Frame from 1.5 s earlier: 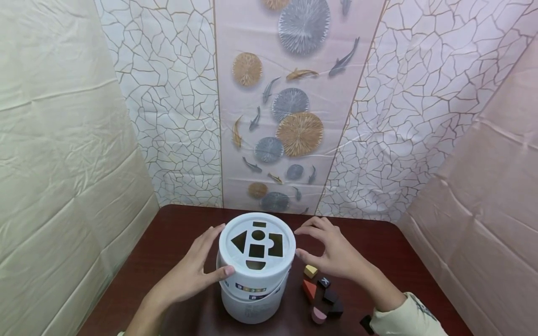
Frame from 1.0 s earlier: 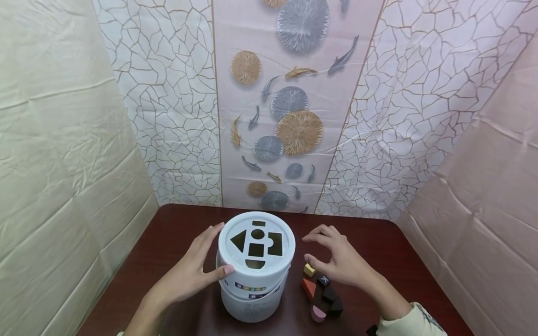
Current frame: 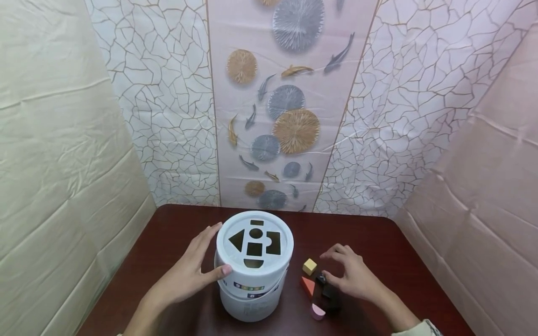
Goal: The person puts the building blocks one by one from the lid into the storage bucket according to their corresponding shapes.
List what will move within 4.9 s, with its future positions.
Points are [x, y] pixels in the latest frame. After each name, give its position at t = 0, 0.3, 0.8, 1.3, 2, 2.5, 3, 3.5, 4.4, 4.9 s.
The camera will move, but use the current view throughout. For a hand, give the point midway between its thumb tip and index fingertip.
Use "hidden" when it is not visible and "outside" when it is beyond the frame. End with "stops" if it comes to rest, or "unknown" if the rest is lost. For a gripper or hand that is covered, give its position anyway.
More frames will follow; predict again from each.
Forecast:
orange triangular block: [308, 286] [308, 286] [308, 286] [308, 286] [309, 288] [310, 287] [313, 285] [311, 281] [314, 267] [311, 256]
right hand: [325, 266] [324, 276] [314, 280] [310, 285] [308, 289] [309, 286] [309, 282] [310, 281] [314, 264] [313, 255]

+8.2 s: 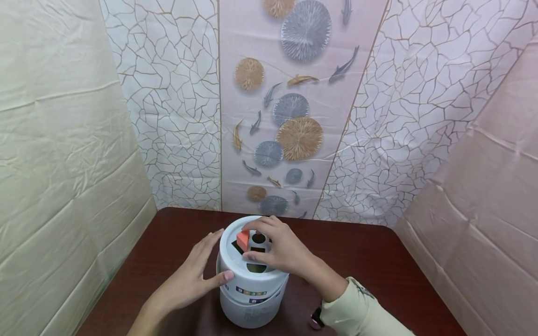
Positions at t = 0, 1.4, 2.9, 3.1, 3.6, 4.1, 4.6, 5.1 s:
right hand: [249, 244] [261, 239] [322, 253] [326, 258] [336, 270] [338, 290] [335, 303] [333, 306]

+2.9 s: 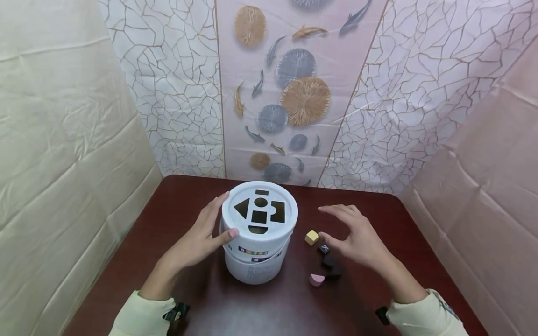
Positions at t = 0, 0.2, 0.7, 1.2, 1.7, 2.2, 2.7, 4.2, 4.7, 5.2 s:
dark brown triangular block: [334, 274] [334, 274] [334, 274] [334, 274] [334, 274] [336, 274] [335, 272] [318, 224] [303, 212] [286, 205]
right hand: [325, 222] [329, 227] [339, 239] [340, 257] [336, 269] [334, 272] [336, 272] [321, 226] [309, 214] [292, 206]

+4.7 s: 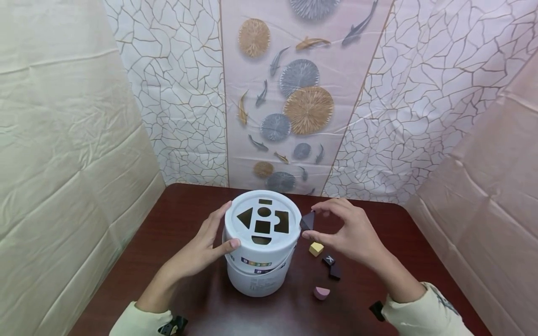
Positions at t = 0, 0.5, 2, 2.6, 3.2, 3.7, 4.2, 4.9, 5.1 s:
dark brown triangular block: [308, 221] [290, 213] [249, 212] [245, 213] hidden hidden hidden hidden hidden
right hand: [314, 223] [296, 215] [255, 212] [252, 212] [259, 207] [287, 210] [307, 211] [326, 235] [327, 249]

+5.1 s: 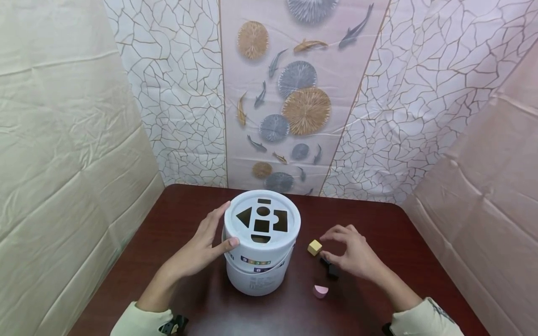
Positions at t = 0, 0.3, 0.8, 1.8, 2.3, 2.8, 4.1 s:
pink semicircular block: [320, 291] [320, 291] [321, 293] [323, 278] [326, 260] [321, 249] [268, 230]
right hand: [325, 248] [322, 275] [325, 293] [329, 277] [332, 260] [327, 249] [276, 231]

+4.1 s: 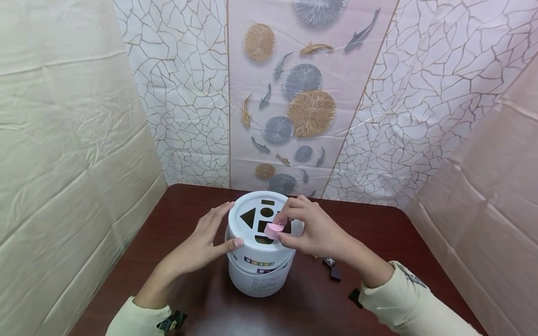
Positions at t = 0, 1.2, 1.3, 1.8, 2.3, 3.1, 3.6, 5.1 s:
pink semicircular block: [274, 231] [264, 236] [260, 240] hidden hidden hidden hidden hidden
right hand: [281, 233] [271, 238] [271, 237] [279, 237] [297, 238] [324, 240] [332, 249] [339, 274]

